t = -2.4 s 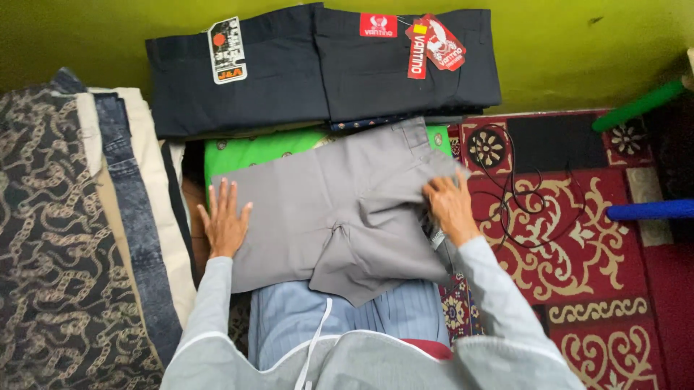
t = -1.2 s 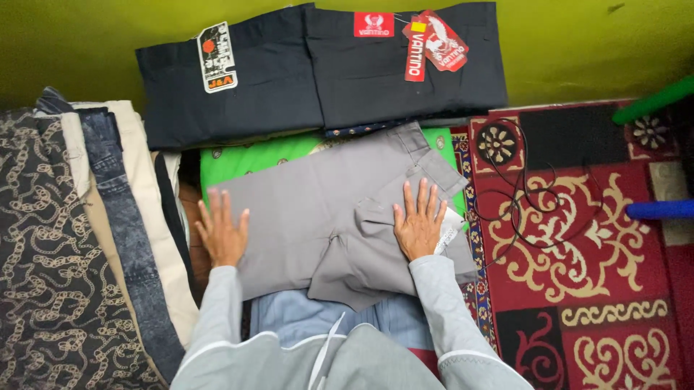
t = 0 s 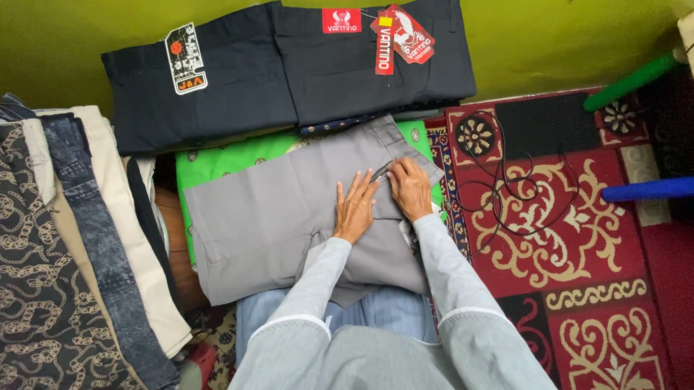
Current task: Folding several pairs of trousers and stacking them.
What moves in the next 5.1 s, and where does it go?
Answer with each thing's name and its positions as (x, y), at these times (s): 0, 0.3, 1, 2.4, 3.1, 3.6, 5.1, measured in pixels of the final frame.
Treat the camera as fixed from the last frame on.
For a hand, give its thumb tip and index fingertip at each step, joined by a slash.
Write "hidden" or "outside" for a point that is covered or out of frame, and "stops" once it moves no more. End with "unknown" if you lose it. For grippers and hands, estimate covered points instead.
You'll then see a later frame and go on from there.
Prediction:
left hand: (373, 202)/(378, 184) (371, 203)/(383, 182) (371, 203)/(381, 177) (372, 202)/(366, 170) (373, 201)/(361, 173) (372, 205)/(368, 175) (179, 240)/(190, 234)
right hand: (389, 174)/(390, 172) (397, 163)/(398, 159) (392, 167)/(395, 162) (378, 177)/(383, 171) (392, 168)/(397, 158) (403, 161)/(410, 155) (325, 222)/(322, 211)

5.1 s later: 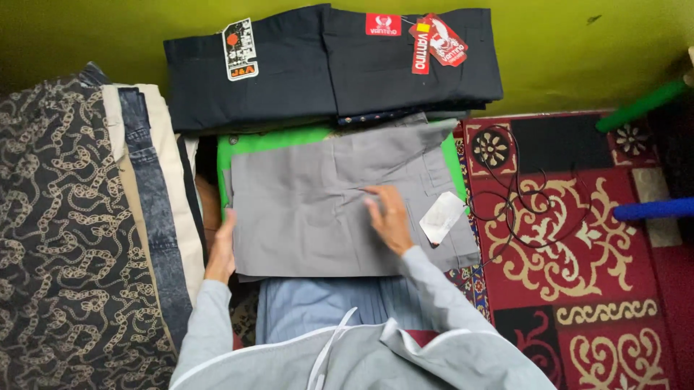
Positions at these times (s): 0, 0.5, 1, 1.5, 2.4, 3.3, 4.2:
left hand: (228, 212)/(233, 211) (259, 228)/(245, 217) (246, 237)/(227, 216) (337, 220)/(336, 203) (252, 179)/(253, 169) (351, 209)/(337, 181) (343, 195)/(331, 174)
right hand: (366, 200)/(364, 189) (368, 179)/(377, 164) (369, 175)/(379, 154) (370, 173)/(380, 153) (372, 172)/(380, 153) (372, 172)/(379, 152) (374, 159)/(380, 136)

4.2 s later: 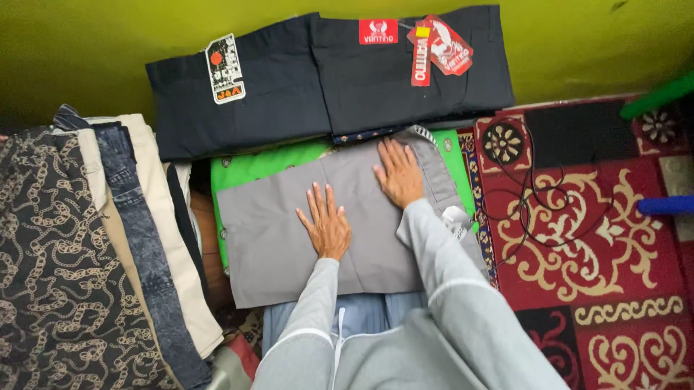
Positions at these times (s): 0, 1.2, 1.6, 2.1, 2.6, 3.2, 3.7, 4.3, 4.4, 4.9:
grey short trousers with tags: (352, 222) (346, 217) (343, 218) (340, 223) (342, 225) (339, 230) (350, 232) (350, 234) (350, 236) (344, 238)
left hand: (341, 209)/(328, 187) (308, 240)/(290, 219) (308, 241)/(292, 221) (304, 242)/(304, 222) (304, 244)/(303, 222) (302, 246)/(299, 224) (330, 192)/(307, 172) (285, 206)/(257, 194) (341, 206)/(319, 185) (293, 246)/(270, 225)
right hand: (373, 168)/(379, 143) (471, 230)/(488, 218) (449, 223)/(454, 213) (419, 270)/(430, 233) (434, 191)/(438, 174) (399, 199)/(412, 167) (358, 234)/(368, 205) stops

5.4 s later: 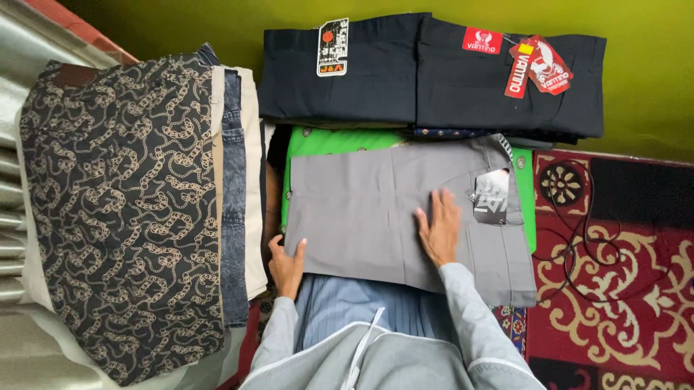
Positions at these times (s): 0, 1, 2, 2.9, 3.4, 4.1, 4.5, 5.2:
grey short trousers with tags: (407, 219) (448, 213) (452, 216) (452, 214) (452, 211) (459, 207) (427, 223) (458, 217)
left hand: (305, 242)/(280, 236) (415, 252)/(412, 228) (382, 158)/(379, 151) (437, 197)/(431, 170) (390, 249)/(377, 222) (396, 214)/(388, 195) (371, 223)/(360, 204) (431, 219)/(440, 204)
right hand: (417, 210)/(432, 191) (446, 213)/(422, 203) (433, 247)/(432, 232) (434, 249)/(434, 239) (435, 249)/(434, 238) (433, 183)/(433, 172) (400, 200)/(400, 187) (471, 211)/(473, 202)

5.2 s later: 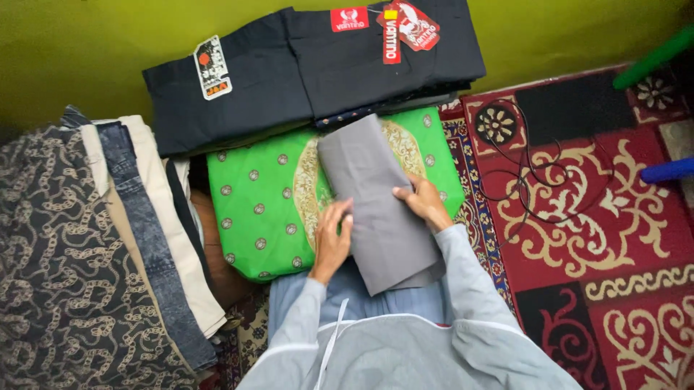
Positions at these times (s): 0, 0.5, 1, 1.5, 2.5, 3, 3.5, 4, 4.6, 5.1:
grey short trousers with tags: (380, 206) (382, 208) (378, 204) (379, 206) (346, 208) (338, 208) stops
left hand: (350, 218)/(354, 200) (368, 173)/(351, 153) (386, 214)/(381, 189) (425, 310)/(411, 241) (280, 218)/(276, 215) (300, 191)/(300, 181) (344, 182)/(342, 175) (339, 179)/(338, 173) (327, 177)/(325, 177) (283, 189)/(269, 192)
right hand: (393, 195)/(395, 186) (405, 195)/(417, 184) (413, 219)/(426, 208) (413, 234)/(414, 222) (411, 190)/(425, 174) (379, 177)/(381, 166) (354, 174)/(356, 168) (350, 172)/(355, 166) (346, 168)/(354, 164) (345, 169)/(352, 164)

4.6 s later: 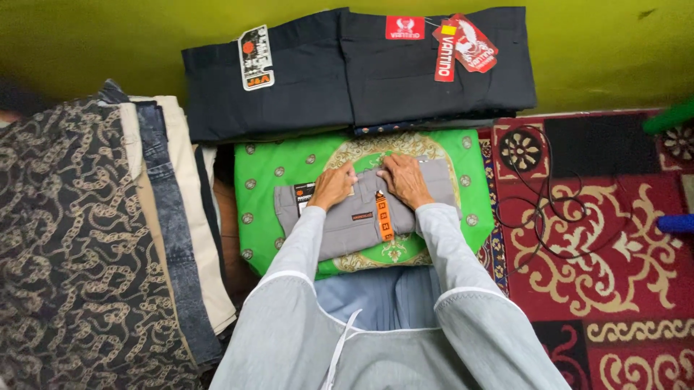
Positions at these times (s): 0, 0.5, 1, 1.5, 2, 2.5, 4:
left hand: (355, 179)/(352, 178) (310, 186)/(294, 187) (307, 175)/(303, 166) (388, 205)/(386, 185) (385, 205)/(384, 182) (390, 211)/(382, 185) (270, 199)/(267, 196)
right hand: (377, 173)/(386, 170) (375, 174)/(384, 170) (377, 172)/(384, 169) (431, 173)/(438, 161) (432, 202)/(438, 211) (448, 202)/(464, 212) (375, 201)/(385, 176)

